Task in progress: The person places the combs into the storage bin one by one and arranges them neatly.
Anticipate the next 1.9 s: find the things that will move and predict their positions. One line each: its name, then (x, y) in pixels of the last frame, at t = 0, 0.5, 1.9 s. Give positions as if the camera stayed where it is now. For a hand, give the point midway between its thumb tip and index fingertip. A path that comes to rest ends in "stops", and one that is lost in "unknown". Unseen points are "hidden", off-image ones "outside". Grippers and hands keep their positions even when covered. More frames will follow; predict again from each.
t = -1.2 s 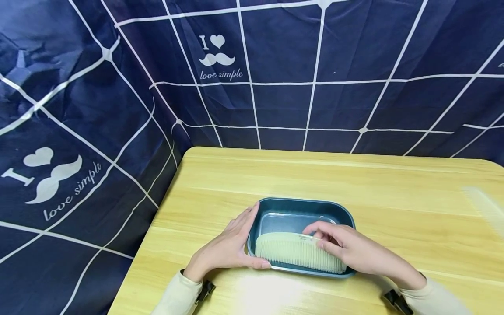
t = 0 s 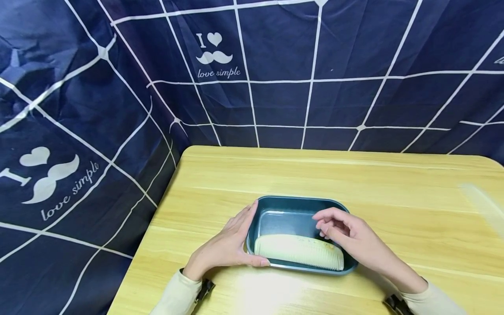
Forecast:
right hand: (326, 224) (349, 215) (424, 207)

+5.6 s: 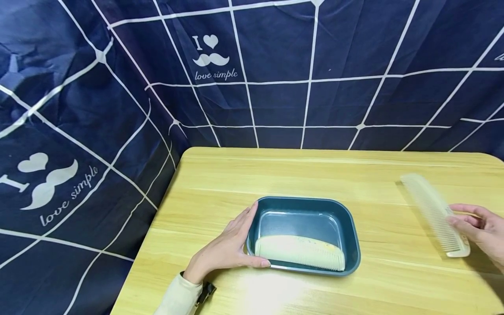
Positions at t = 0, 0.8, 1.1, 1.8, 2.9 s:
pale cream comb: (435, 213) (397, 211) (385, 212) (351, 222) (315, 233)
right hand: (462, 215) (421, 210) (407, 208) (370, 213) (332, 224)

